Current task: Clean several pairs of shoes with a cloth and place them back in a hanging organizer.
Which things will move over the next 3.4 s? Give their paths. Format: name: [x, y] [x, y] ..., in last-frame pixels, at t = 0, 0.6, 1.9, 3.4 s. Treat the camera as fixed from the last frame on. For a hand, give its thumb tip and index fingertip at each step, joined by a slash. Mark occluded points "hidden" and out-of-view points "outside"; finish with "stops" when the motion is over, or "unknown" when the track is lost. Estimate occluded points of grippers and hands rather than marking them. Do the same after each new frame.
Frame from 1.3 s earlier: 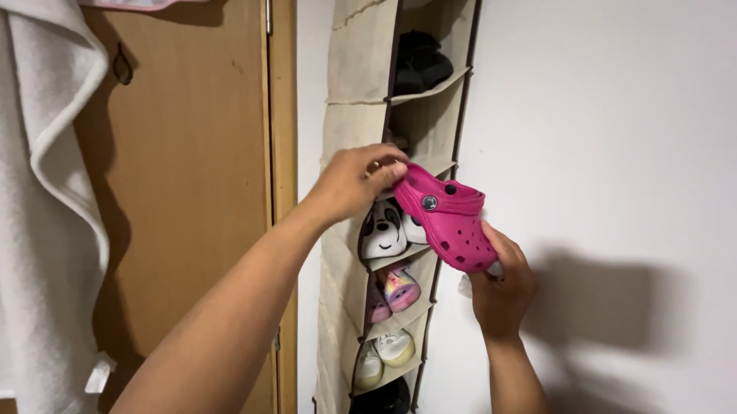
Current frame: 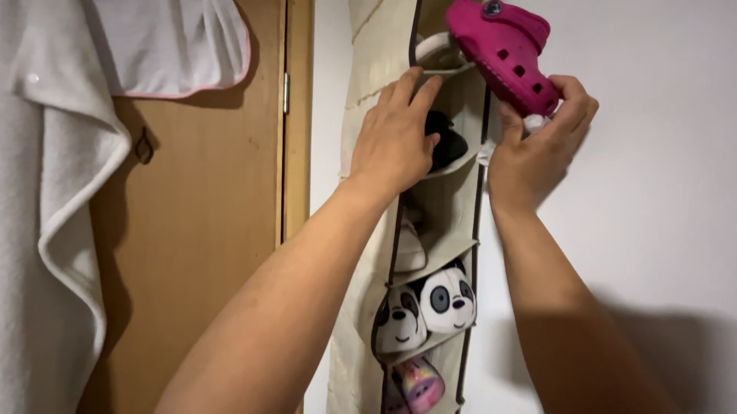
pink clog shoe: [504, 55] [503, 17] outside outside
small white cloth: [532, 123] [520, 86] outside [477, 161]
left hand: [432, 141]/[435, 78] [410, 128]/[431, 54] [397, 123]/[419, 80] [402, 194]/[414, 156]
right hand: [504, 108]/[550, 88] [503, 78]/[543, 43] outside [500, 120]/[510, 104]

